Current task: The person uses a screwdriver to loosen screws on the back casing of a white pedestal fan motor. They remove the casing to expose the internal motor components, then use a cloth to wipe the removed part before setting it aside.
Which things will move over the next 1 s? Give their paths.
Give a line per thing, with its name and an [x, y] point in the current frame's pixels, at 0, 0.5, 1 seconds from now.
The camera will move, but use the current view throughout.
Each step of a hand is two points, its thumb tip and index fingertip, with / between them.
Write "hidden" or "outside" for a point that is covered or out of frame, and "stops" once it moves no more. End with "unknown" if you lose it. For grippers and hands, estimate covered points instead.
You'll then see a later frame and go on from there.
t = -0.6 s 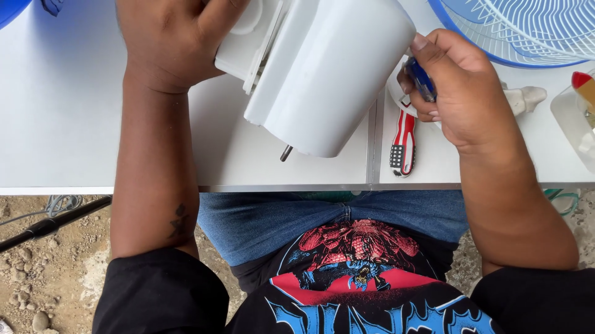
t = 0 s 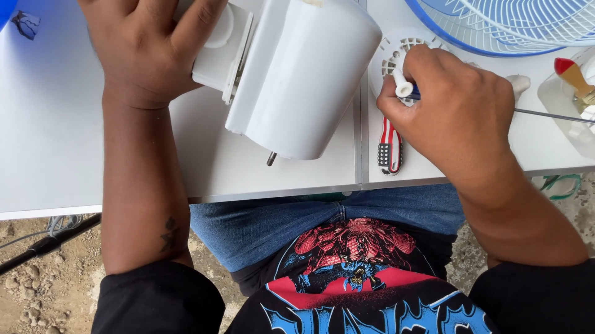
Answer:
right hand: [397, 80]/[421, 84] [585, 77]/outside unknown

